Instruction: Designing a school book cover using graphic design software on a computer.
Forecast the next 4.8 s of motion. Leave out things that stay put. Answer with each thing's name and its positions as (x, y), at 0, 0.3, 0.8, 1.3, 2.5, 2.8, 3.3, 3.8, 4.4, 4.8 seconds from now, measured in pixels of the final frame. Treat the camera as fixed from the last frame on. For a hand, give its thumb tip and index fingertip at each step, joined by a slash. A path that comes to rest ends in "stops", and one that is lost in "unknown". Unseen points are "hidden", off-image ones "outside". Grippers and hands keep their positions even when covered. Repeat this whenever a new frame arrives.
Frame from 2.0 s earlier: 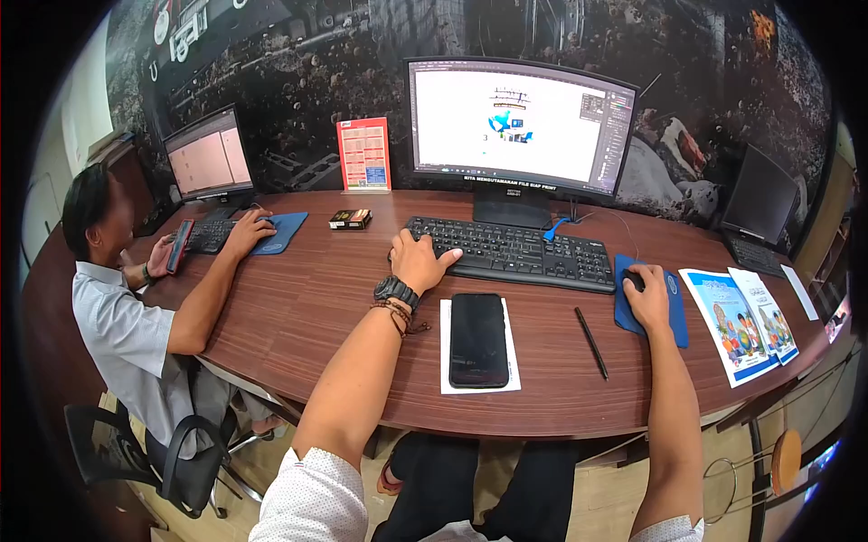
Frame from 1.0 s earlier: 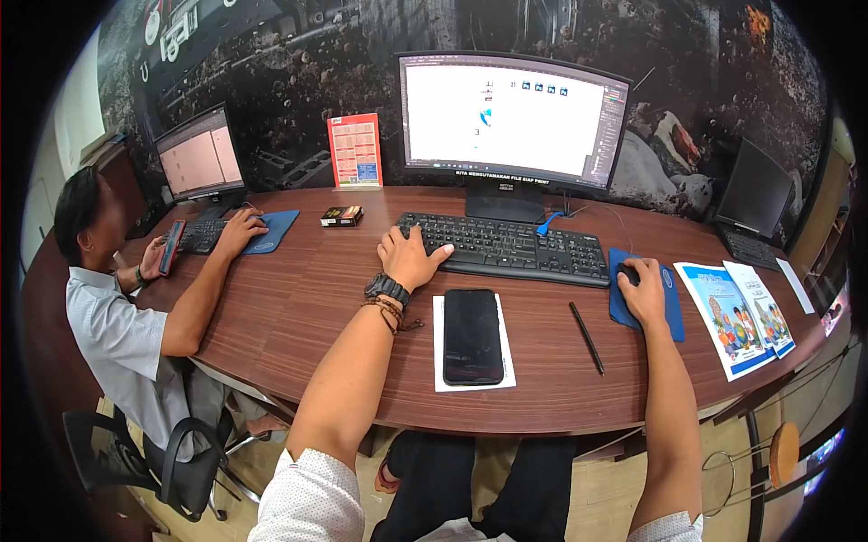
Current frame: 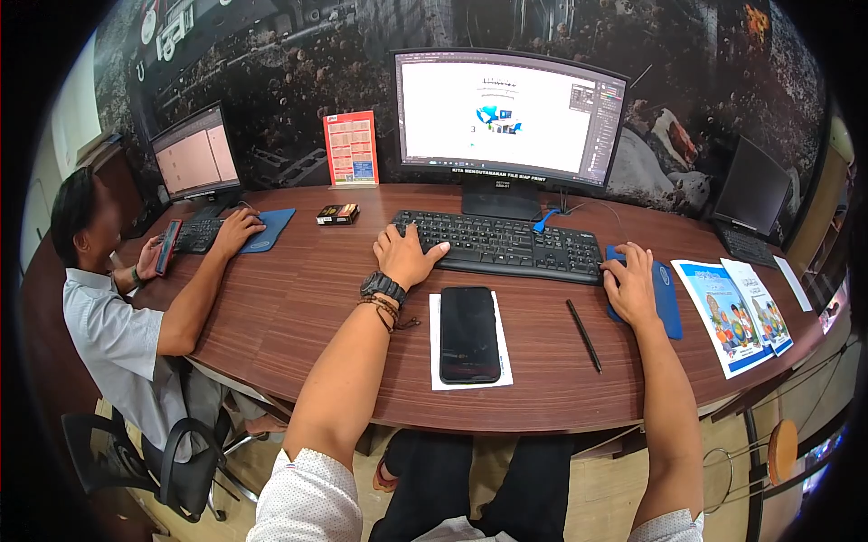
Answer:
right hand: (609, 275)/(607, 269) (616, 272)/(621, 260) (619, 274)/(624, 261) (620, 274)/(624, 262) (492, 246)/(489, 241) (499, 244)/(492, 237) (495, 244)/(495, 239) (536, 252)/(534, 249) (619, 269)/(625, 258) (621, 276)/(624, 262)

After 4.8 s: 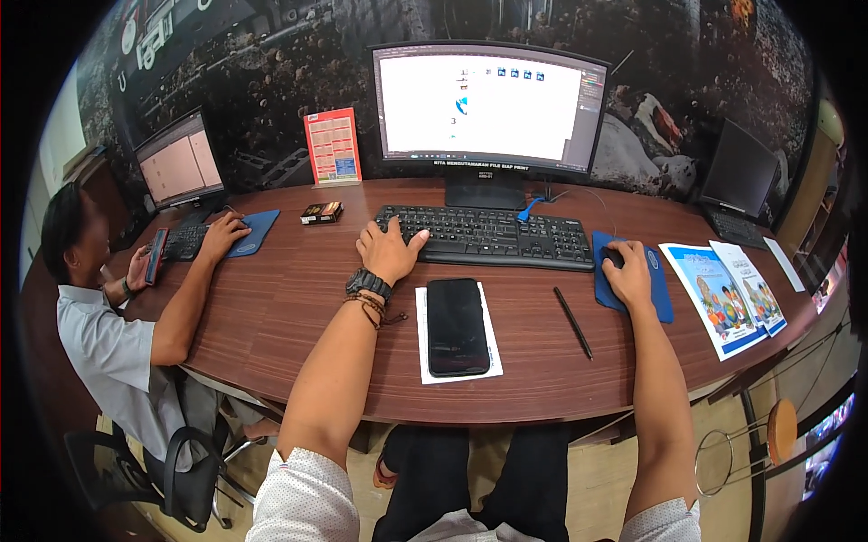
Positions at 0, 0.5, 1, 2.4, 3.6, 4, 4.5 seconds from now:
right hand: (609, 261)/(612, 247) (609, 261)/(612, 246) (609, 262)/(612, 247) (601, 261)/(595, 257) (606, 258)/(612, 246) stops

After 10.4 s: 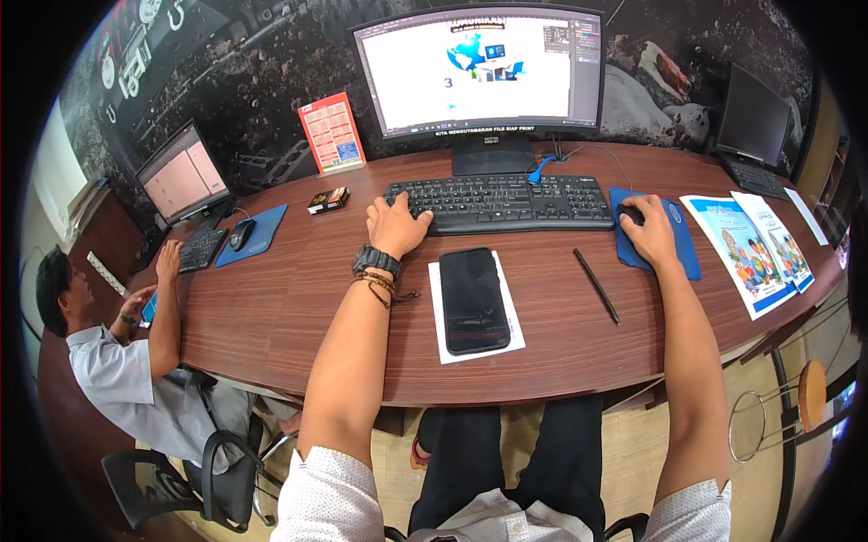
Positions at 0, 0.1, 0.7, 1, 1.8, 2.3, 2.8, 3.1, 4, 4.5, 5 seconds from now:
left hand: (429, 215)/(402, 196) (429, 214)/(402, 196) (429, 215)/(402, 196) (429, 215)/(403, 197) (429, 215)/(402, 196) (427, 215)/(394, 206) (430, 216)/(398, 216) stops

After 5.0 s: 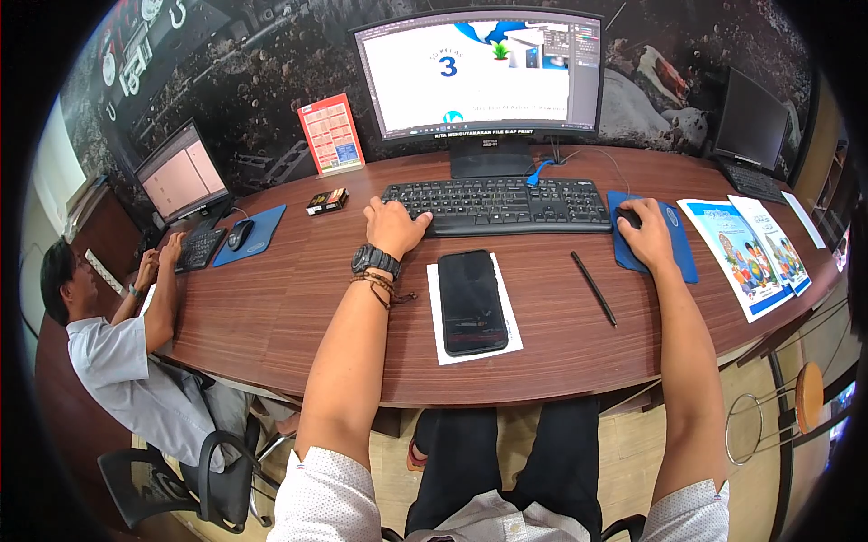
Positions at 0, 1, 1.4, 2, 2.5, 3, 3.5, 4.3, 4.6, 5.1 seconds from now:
left hand: (427, 219)/(397, 218) (428, 218)/(398, 219) (426, 216)/(394, 212) (403, 220)/(400, 214) (402, 220)/(399, 215) (428, 210)/(403, 203) (429, 211)/(400, 202) (403, 221)/(400, 202) (403, 221)/(401, 202) (419, 214)/(416, 197)

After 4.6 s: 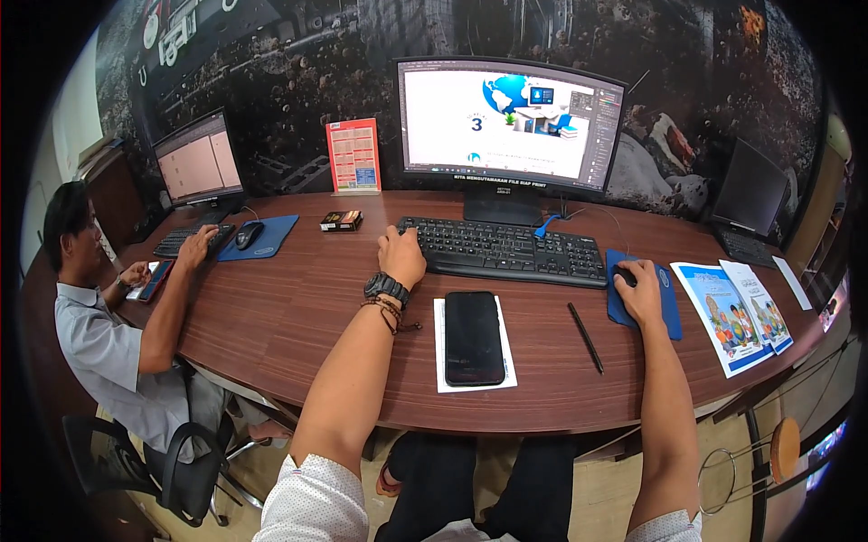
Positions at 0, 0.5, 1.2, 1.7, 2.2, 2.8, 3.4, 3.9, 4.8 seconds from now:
left hand: (413, 252)/(413, 234) (429, 248)/(429, 232) (447, 247)/(420, 233) (446, 241)/(408, 245) (451, 246)/(416, 234) (449, 249)/(442, 248) (454, 248)/(435, 240) (471, 245)/(442, 236) (435, 240)/(393, 239)
right hand: (619, 279)/(623, 266) (620, 278)/(623, 264) (619, 278)/(622, 265) (616, 273)/(613, 261) (565, 259)/(565, 251) (617, 269)/(620, 259) (619, 277)/(624, 263) stops

